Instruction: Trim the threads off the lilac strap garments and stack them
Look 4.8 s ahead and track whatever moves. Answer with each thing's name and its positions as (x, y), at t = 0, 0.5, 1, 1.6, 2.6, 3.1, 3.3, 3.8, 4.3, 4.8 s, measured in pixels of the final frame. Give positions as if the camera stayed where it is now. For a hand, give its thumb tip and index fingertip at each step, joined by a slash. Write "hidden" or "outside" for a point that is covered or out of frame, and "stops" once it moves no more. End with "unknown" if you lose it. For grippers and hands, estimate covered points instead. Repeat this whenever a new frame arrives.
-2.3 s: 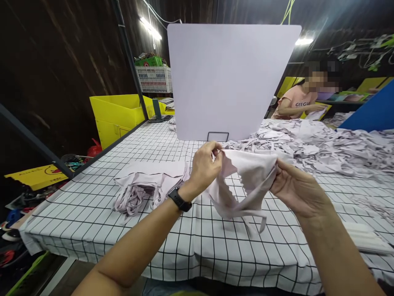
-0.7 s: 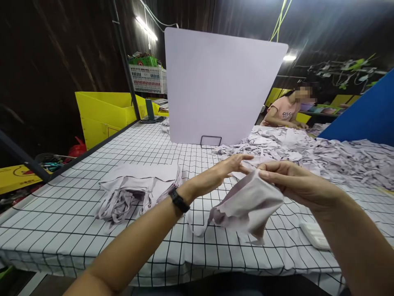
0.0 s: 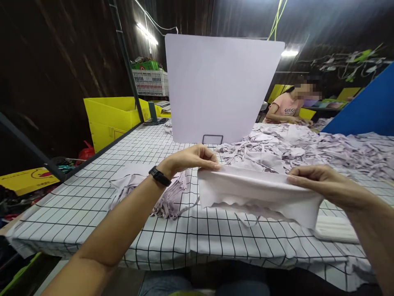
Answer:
lilac strap garment: (259, 194) (238, 193) (226, 186) hidden (308, 223) hidden (266, 255) (232, 214) (221, 207) (221, 207)
left hand: (224, 169)/(216, 174) (216, 168)/(212, 172) (232, 158)/(231, 160) (260, 195)/(266, 168) (212, 182)/(218, 174) (211, 248)/(217, 246) unknown
right hand: (284, 181)/(288, 191) (261, 196)/(269, 201) (238, 186)/(239, 178) unknown

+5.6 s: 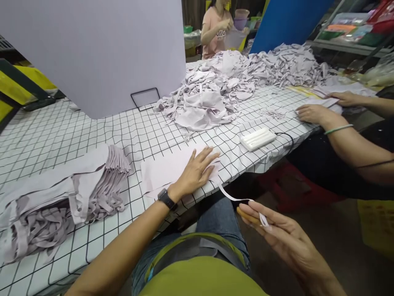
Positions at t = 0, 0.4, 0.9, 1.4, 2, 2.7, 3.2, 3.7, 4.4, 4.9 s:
lilac strap garment: (175, 171) (184, 163) (183, 159) (181, 156) (182, 156) (181, 156) (182, 156) (183, 156) (182, 157) (183, 165)
small orange-handled tool: (247, 219) (230, 203) (213, 187) (208, 176) (206, 173) (205, 173) (205, 172) (205, 172) hidden hidden
left hand: (214, 168)/(221, 157) (183, 178)/(188, 174) (193, 172)/(195, 174) (194, 166)/(197, 167) (195, 164)/(197, 168) (196, 164)/(197, 171) (196, 166)/(197, 171) (196, 164)/(197, 171) (197, 167)/(197, 174) (178, 173)/(181, 166)
right hand: (266, 222)/(250, 205) (215, 192)/(210, 200) (203, 173)/(203, 179) (198, 162)/(203, 177) (198, 161)/(202, 171) (197, 160)/(201, 171) (197, 159)/(200, 169) (198, 160)/(203, 172) (194, 162)/(205, 176) (217, 194)/(220, 195)

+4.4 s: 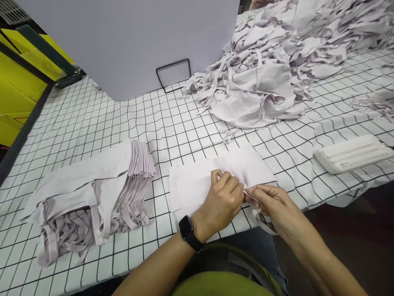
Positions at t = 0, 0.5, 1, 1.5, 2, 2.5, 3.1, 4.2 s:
lilac strap garment: (220, 169) (225, 185) (217, 189) (219, 200) (220, 212) (218, 203) (218, 199) (221, 186)
small orange-handled tool: hidden hidden hidden hidden outside outside (225, 273) (222, 239)
left hand: (242, 188)/(240, 195) (216, 196)/(221, 186) (209, 222)/(209, 214) (209, 221)/(209, 212) (209, 243)/(215, 240) (225, 252)/(227, 261) (216, 242)/(213, 251) (203, 197)/(206, 197)
right hand: (243, 186)/(256, 206) (275, 241)/(272, 234) (205, 259)/(208, 261) outside outside/(244, 274) (226, 262)/(222, 246) (220, 262)/(215, 242) (210, 218)/(216, 223)

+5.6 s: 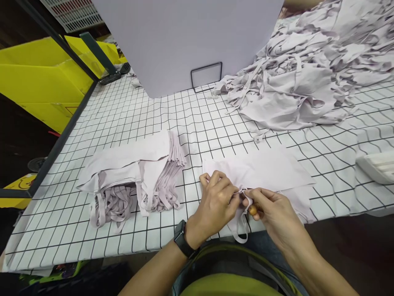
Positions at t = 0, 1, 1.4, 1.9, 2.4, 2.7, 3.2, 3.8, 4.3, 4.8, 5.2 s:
lilac strap garment: (255, 177) (257, 176) (254, 179) (253, 182) (265, 193) (296, 204) hidden hidden (115, 178) (128, 164) (113, 167)
left hand: (237, 191)/(237, 197) (232, 194)/(232, 202) (221, 196)/(229, 188) (204, 167)/(209, 160) (199, 167)/(202, 169) (197, 155)/(201, 154) (95, 13)/outside unknown
right hand: (242, 190)/(246, 200) (236, 194)/(246, 206) (280, 166)/(272, 159) (278, 151)/(291, 152) (289, 152)/(293, 151) (341, 143)/(340, 138) unknown

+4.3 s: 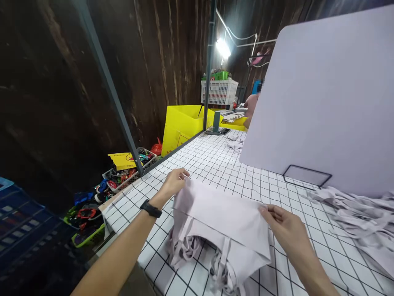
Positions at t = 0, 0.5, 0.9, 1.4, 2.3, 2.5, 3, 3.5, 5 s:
lilac strap garment: (222, 222) (223, 212) (222, 208) stops
left hand: (183, 184)/(189, 178) (192, 184)/(197, 178) (251, 209)/(263, 198) unknown
right hand: (258, 207)/(257, 212) (258, 210)/(256, 212) outside unknown

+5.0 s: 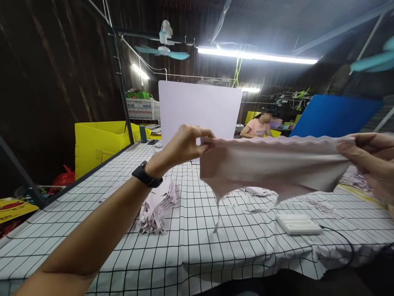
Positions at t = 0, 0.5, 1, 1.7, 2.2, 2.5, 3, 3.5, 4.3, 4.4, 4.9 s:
lilac strap garment: (271, 166) (302, 207) (252, 247) (215, 217) (214, 218) (213, 218) (217, 219) (222, 213) (222, 215) stops
left hand: (214, 146)/(218, 144) (214, 166)/(222, 162) (193, 213)/(192, 205) (239, 231)/(248, 227) (258, 249)/(258, 235) (257, 248)/(257, 234) (256, 244)/(258, 231) (254, 252)/(257, 258) (254, 250)/(254, 259) stops

